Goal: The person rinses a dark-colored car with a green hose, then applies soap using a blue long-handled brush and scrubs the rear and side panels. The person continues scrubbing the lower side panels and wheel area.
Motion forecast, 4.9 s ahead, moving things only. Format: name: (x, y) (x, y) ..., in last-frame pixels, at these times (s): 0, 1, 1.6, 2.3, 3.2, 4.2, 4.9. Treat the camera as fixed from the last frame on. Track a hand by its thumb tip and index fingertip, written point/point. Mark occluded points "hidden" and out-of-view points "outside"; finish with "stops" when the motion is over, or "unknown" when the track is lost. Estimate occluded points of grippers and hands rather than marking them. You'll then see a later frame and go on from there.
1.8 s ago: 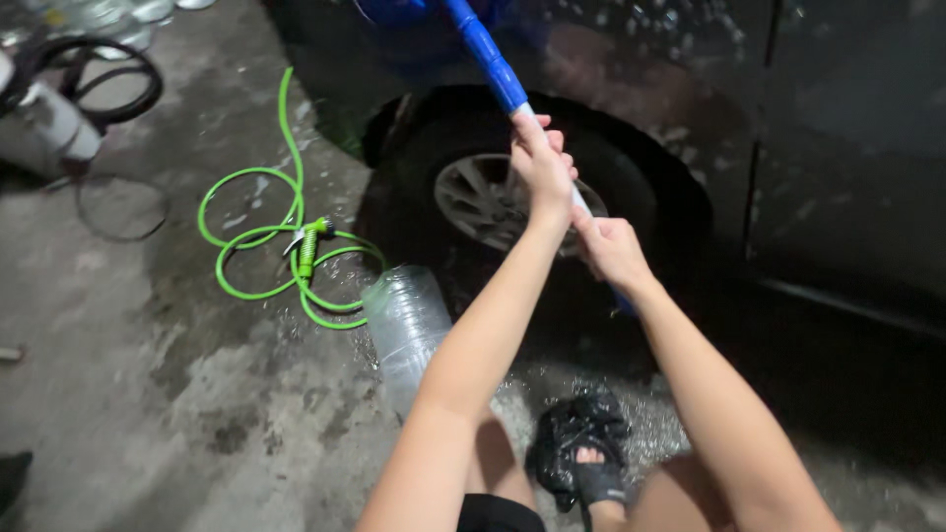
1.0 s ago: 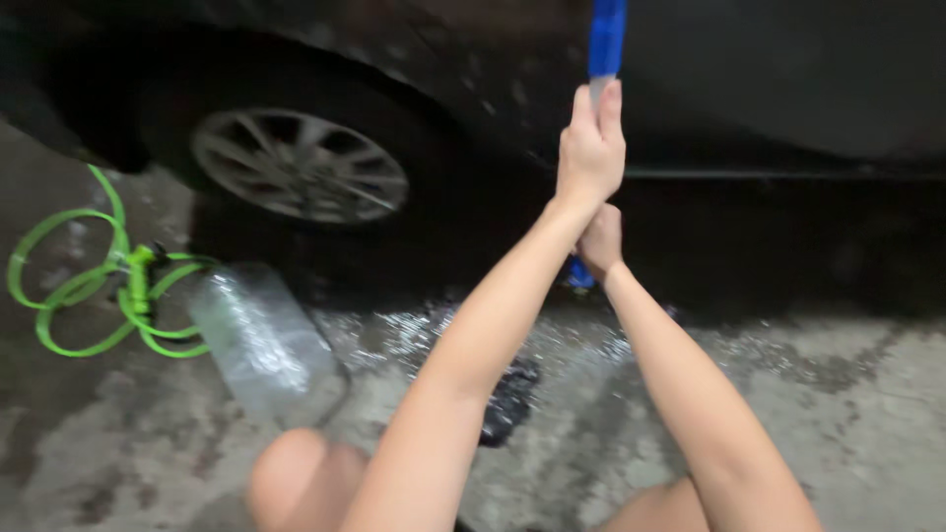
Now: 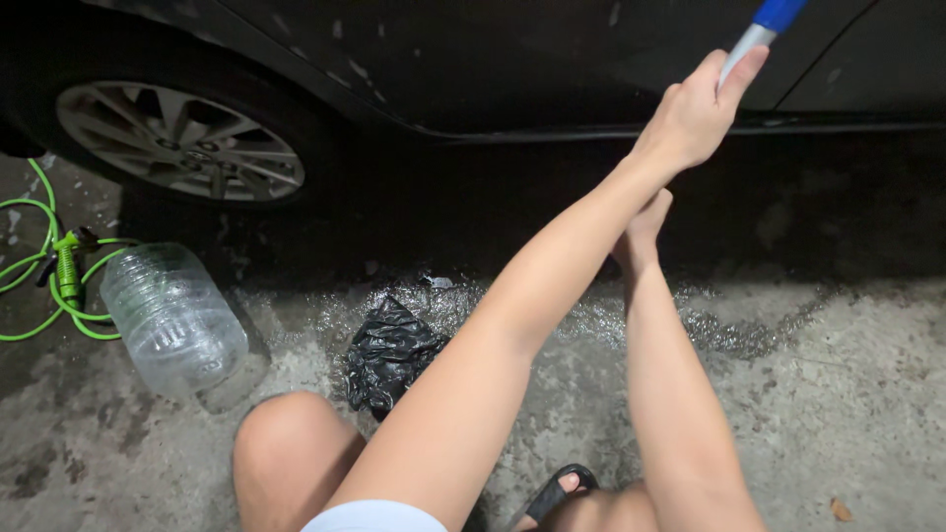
blue long-handled brush: (758, 35) (468, 124) (353, 99) (434, 137) (587, 197) (619, 161) (595, 121)
left hand: (749, 57)/(728, 81) (460, 115)/(479, 132) (344, 107)/(358, 96) (417, 123)/(434, 119) (572, 174)/(597, 187) (625, 149)/(603, 158) (584, 105)/(593, 118)
right hand: (609, 183)/(615, 192) (486, 205)/(483, 239) (410, 197)/(425, 230) (472, 185)/(477, 216) (610, 224)/(649, 245) (643, 210)/(655, 250) (603, 146)/(582, 192)

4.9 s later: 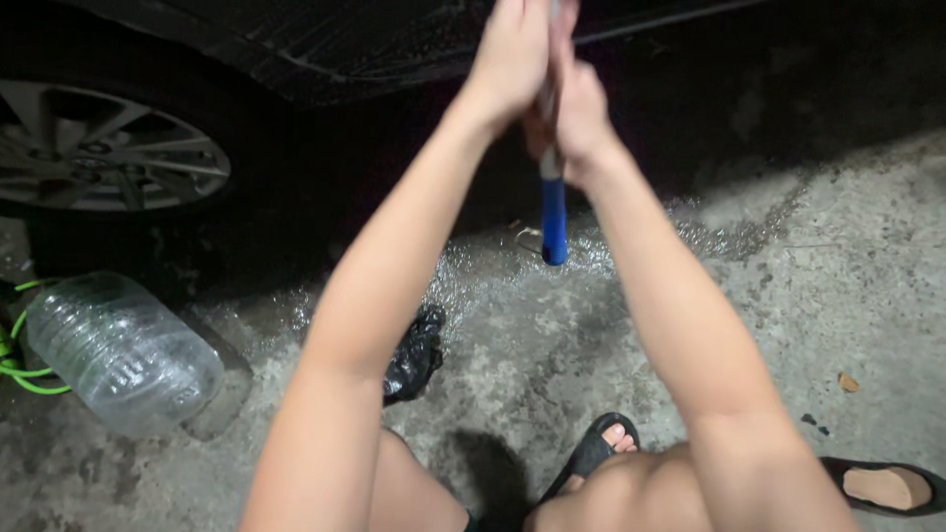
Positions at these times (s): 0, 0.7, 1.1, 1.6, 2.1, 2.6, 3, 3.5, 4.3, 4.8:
blue long-handled brush: (554, 12) (538, 27) (536, 115) outside outside outside outside outside outside outside
left hand: outside/(550, 11) outside/(540, 1) (540, 112)/(544, 119) outside outside outside outside outside outside outside
right hand: (568, 43)/(553, 106) outside/(522, 40) (531, 168)/(518, 172) (571, 2)/(555, 6) outside (644, 65)/(630, 80) outside (661, 45)/(646, 54) (653, 82)/(644, 86) outside

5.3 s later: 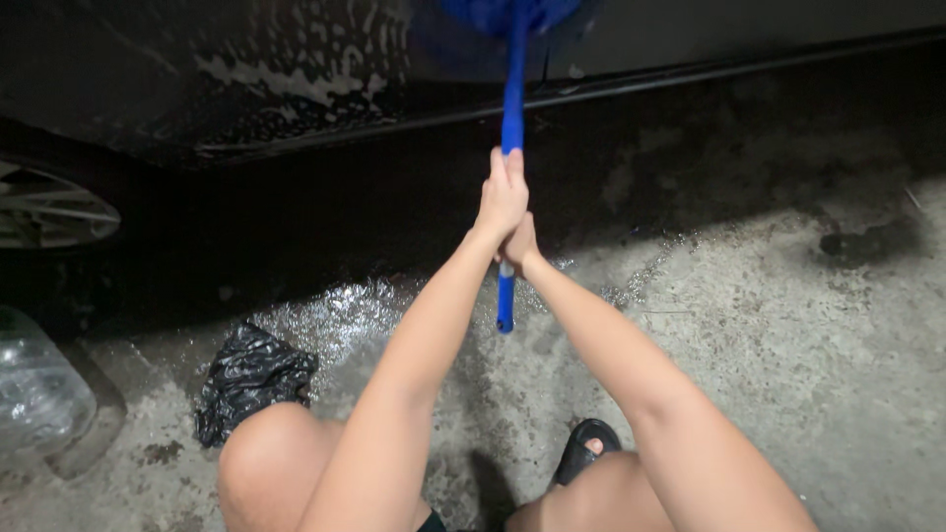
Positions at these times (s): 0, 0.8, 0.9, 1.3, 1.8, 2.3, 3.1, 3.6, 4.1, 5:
blue long-handled brush: (511, 145) (473, 158) (474, 138) (470, 126) (484, 170) (483, 151) (485, 149) (579, 161) (452, 176) (343, 191)
left hand: (517, 146)/(509, 142) (475, 157)/(483, 162) (471, 137)/(484, 147) (473, 114)/(476, 113) (486, 158)/(497, 166) (482, 140)/(481, 141) (447, 127)/(475, 126) (534, 134)/(564, 144) (457, 153)/(481, 154) (315, 164)/(340, 167)
right hand: (496, 209)/(485, 222) (471, 215)/(469, 224) (474, 197)/(468, 215) (481, 189)/(480, 219) (512, 214)/(522, 247) (510, 200)/(519, 221) (490, 158)/(499, 146) (577, 177)/(593, 168) (467, 194)/(475, 183) (351, 201)/(356, 199)

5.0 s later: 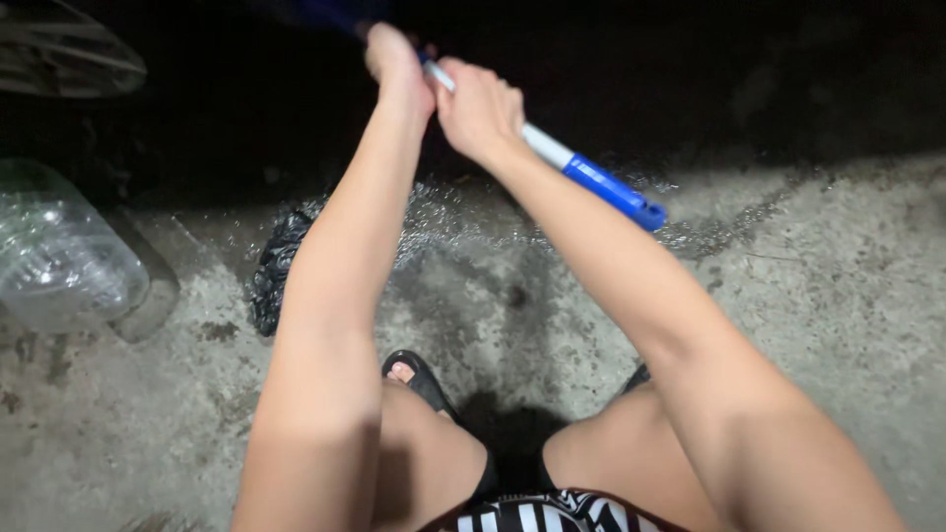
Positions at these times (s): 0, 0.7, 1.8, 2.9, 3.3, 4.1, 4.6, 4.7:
blue long-handled brush: (426, 62) (794, 43) (419, 51) (803, 32) outside outside outside outside
left hand: (386, 16)/(417, 25) outside (375, 9)/(343, 25) (819, 55)/(772, 22) outside outside outside outside
right hand: (446, 78)/(450, 75) (795, 64)/(798, 42) (422, 63)/(429, 50) (825, 39)/(796, 54) outside outside unknown

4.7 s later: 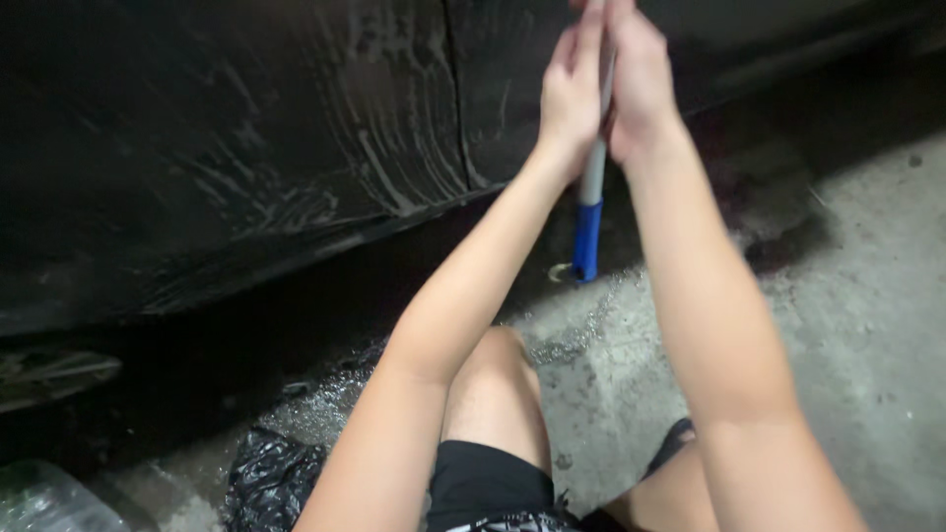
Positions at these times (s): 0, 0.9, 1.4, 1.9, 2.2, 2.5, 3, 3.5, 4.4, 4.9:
blue long-handled brush: (608, 22) (612, 139) outside outside outside (593, 2) (605, 69) (606, 127) (580, 189) (548, 170)
left hand: (585, 30)/(603, 41) (602, 160)/(612, 159) (606, 20)/(597, 14) outside (701, 9)/(694, 12) outside (631, 51)/(607, 72) (642, 107)/(634, 116) (604, 187)/(566, 184) (564, 171)/(557, 165)
right hand: outside/(578, 7) (632, 144)/(611, 164) outside/(611, 8) outside outside/(695, 14) (600, 22)/(580, 11) (622, 130)/(612, 133) (598, 198)/(608, 213) (587, 220)/(587, 202) (570, 210)/(575, 216)

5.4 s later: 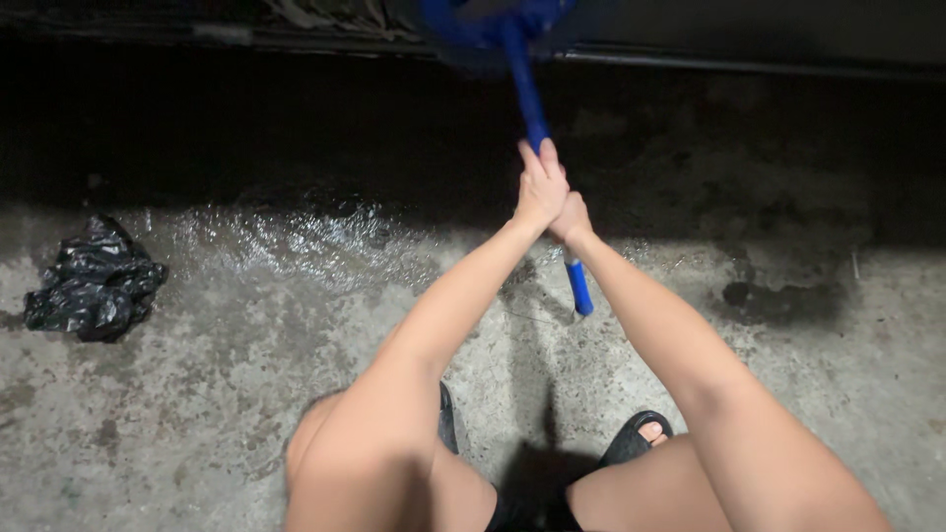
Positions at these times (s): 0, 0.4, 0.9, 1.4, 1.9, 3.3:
blue long-handled brush: (538, 142) (537, 48) (634, 142) (614, 133) (519, 134) (728, 102)
left hand: (547, 141)/(519, 136) (530, 49)/(540, 40) (617, 132)/(637, 137) (619, 126)/(627, 137) (499, 123)/(533, 130) (690, 83)/(729, 93)
right hand: (533, 196)/(547, 208) (557, 130)/(570, 123) (668, 199)/(694, 190) (639, 195)/(652, 197) (566, 184)/(573, 172) (755, 177)/(784, 150)

